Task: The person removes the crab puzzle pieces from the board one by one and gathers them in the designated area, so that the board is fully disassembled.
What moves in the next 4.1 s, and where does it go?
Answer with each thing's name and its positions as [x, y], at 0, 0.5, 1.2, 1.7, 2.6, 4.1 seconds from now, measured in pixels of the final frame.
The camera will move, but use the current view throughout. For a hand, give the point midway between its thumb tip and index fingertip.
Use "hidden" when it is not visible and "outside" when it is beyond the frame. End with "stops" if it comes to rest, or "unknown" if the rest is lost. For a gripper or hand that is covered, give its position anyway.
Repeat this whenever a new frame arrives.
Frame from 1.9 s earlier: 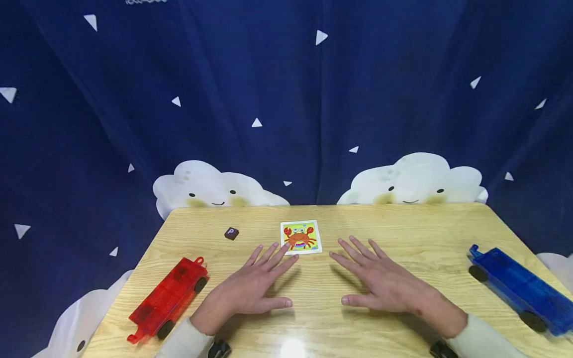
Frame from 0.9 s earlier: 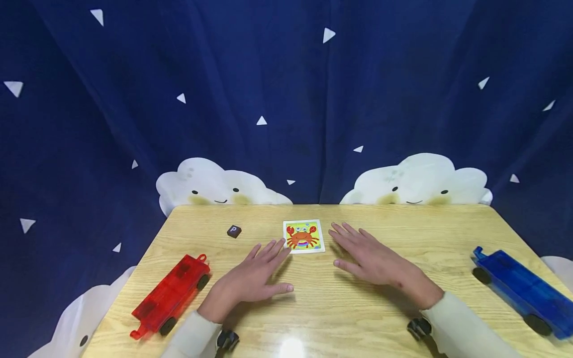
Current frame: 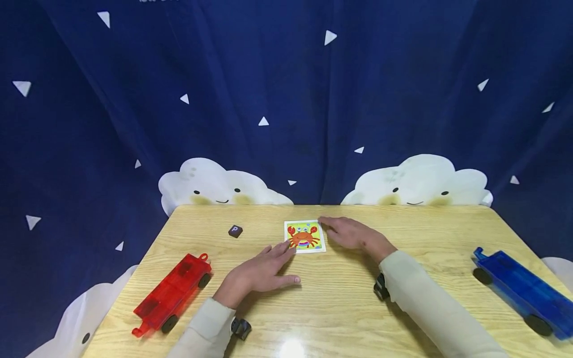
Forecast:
white crab puzzle board: [305, 237] [304, 236] [306, 249] [310, 268] [311, 296] [311, 296]
yellow corner puzzle piece with red claw: [293, 229] [291, 230] [294, 240] [296, 256] [297, 281] [295, 282]
yellow puzzle piece with crab eyes: [304, 227] [303, 228] [306, 239] [309, 256] [310, 281] [309, 282]
yellow corner puzzle piece with red claw and blue bubble: [314, 228] [314, 229] [318, 241] [321, 258] [325, 284] [324, 285]
yellow puzzle piece with orange crab legs: [295, 238] [293, 237] [294, 249] [296, 267] [297, 295] [294, 293]
right hand: [325, 223] [323, 227] [328, 238] [334, 258] [339, 288] [329, 265]

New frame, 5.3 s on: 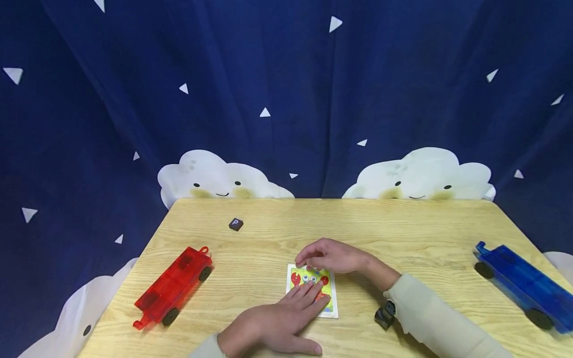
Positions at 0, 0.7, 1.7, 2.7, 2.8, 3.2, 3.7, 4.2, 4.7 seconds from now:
yellow corner puzzle piece with red claw: [296, 275] [296, 275] [297, 275] [297, 275] [297, 275] [301, 268] [337, 260] [352, 265] [352, 266]
right hand: [304, 264] [305, 266] [305, 264] [299, 267] [299, 267] [303, 258] [338, 250] [353, 257] [353, 255]

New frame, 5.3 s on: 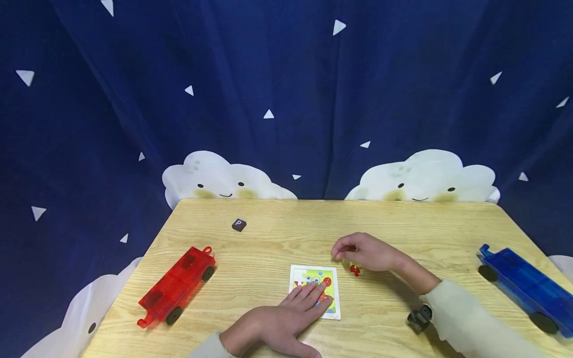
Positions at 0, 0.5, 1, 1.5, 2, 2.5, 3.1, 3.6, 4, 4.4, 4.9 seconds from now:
yellow puzzle piece with crab eyes: [313, 275] [313, 275] [312, 275] [312, 274] [312, 275] [311, 275] [311, 274] [311, 274] [313, 271] [328, 264] [365, 265]
right hand: [338, 256] [315, 265] [313, 267] [313, 268] [314, 268] [314, 268] [310, 268] [309, 268] [312, 264] [328, 257] [361, 257]

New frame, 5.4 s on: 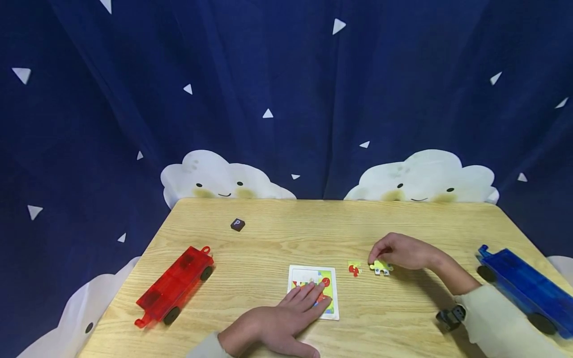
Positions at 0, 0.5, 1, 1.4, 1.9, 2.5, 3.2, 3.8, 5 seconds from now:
yellow corner puzzle piece with red claw and blue bubble: [326, 279] [326, 279] [326, 279] [326, 279] [326, 279] [324, 280] [324, 278] [323, 277] [345, 268]
right hand: [375, 261] [375, 261] [372, 258] [358, 256] [329, 274] [325, 277] [326, 272] [323, 267] [344, 258]

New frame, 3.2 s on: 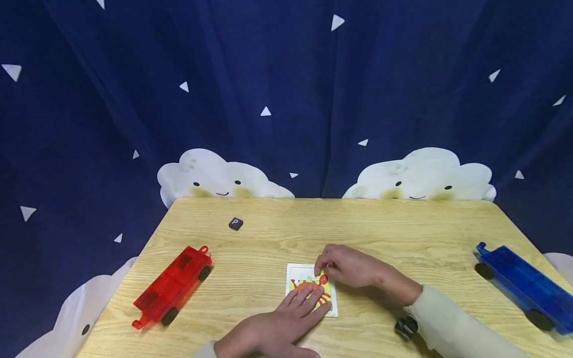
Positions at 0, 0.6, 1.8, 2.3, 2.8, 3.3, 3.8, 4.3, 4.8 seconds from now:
yellow corner puzzle piece with red claw and blue bubble: [323, 277] [323, 276] [345, 267] [380, 263] [404, 266] [409, 268] stops
right hand: [325, 271] [322, 266] [343, 257] [377, 251] [400, 255] [404, 259] [403, 258] [380, 250] [327, 262]

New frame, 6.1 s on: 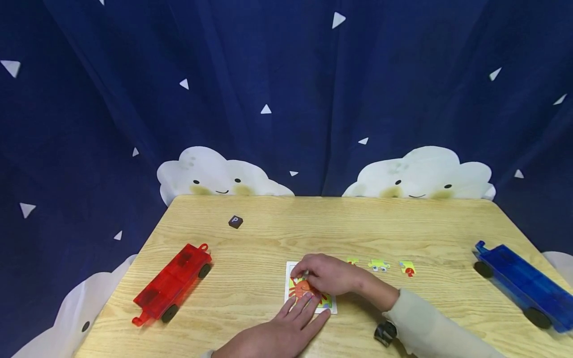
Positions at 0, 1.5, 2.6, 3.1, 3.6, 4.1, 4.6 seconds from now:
yellow puzzle piece with orange crab legs: [295, 285] [296, 286] [298, 283] [320, 272] [352, 280] [358, 287] [358, 287]
right hand: [303, 277] [298, 276] [298, 272] [321, 263] [352, 270] [356, 277] [358, 278]

